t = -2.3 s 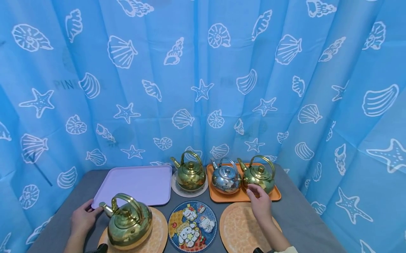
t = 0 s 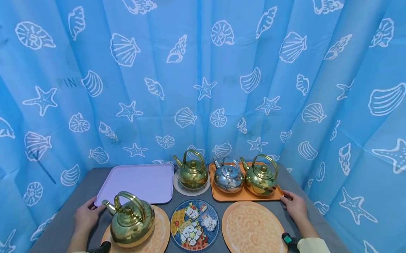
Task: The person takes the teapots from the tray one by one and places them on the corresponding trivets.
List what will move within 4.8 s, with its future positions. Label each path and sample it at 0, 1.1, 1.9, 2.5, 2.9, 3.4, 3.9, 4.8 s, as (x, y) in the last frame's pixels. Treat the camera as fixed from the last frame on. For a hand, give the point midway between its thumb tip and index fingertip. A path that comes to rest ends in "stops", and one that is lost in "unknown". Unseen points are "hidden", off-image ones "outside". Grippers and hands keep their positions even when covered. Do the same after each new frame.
left hand: (103, 202) (101, 205) (103, 186) (122, 177) (135, 175) (151, 176) (166, 181) (180, 191)

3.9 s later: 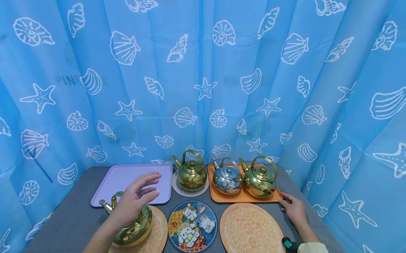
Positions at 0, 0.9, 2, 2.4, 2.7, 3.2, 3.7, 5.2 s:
left hand: (164, 182) (178, 193) (196, 205) (199, 208) (203, 206) (210, 202) (215, 196) (219, 195)

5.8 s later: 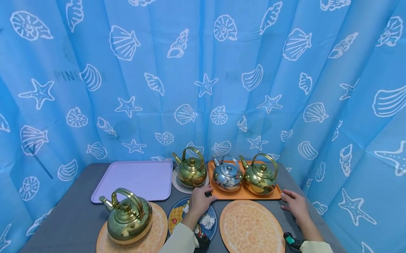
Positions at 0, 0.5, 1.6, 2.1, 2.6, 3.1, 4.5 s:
gold teapot: (260, 178) (260, 178) (260, 178) (260, 178) (260, 178) (261, 178) (270, 183)
right hand: (287, 192) (291, 174) (282, 163) (278, 160) (274, 160) (275, 161) (288, 166)

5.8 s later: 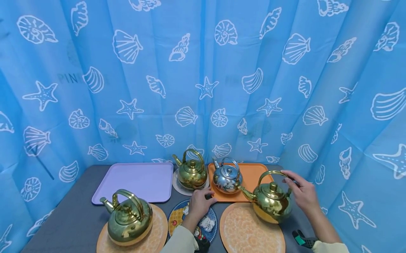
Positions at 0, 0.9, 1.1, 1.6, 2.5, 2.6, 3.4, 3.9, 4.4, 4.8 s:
gold teapot: (271, 202) (257, 206) (255, 207) (253, 210) (257, 212) stops
right hand: (287, 175) (273, 179) (271, 180) (272, 186) (278, 187) (280, 185) (282, 186) (281, 187) (284, 189) (286, 195)

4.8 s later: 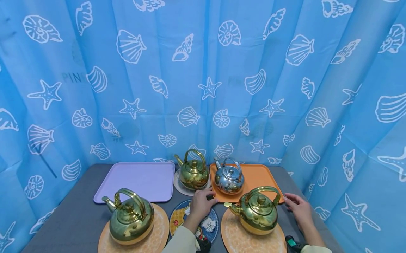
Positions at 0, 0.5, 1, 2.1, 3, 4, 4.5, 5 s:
left hand: (221, 196) (221, 197) (221, 194) (238, 159) (246, 160) (243, 164) (245, 163) (240, 161)

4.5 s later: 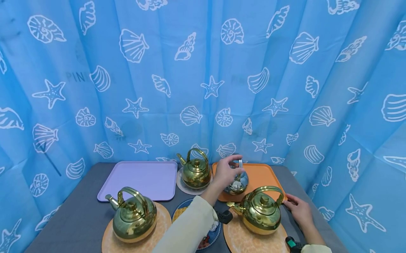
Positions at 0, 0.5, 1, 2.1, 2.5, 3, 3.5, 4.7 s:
silver teapot: (236, 181) (236, 173) (240, 175) (230, 179) (225, 186) (220, 191) (213, 198) (203, 208)
left hand: (248, 163) (243, 161) (240, 163) (229, 168) (224, 174) (219, 178) (215, 183) (203, 192)

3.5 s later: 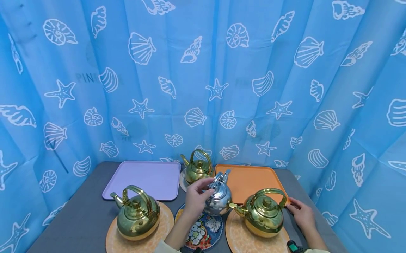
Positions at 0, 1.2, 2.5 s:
silver teapot: (216, 198) (205, 208) (200, 210)
left hand: (218, 184) (206, 192) (189, 196)

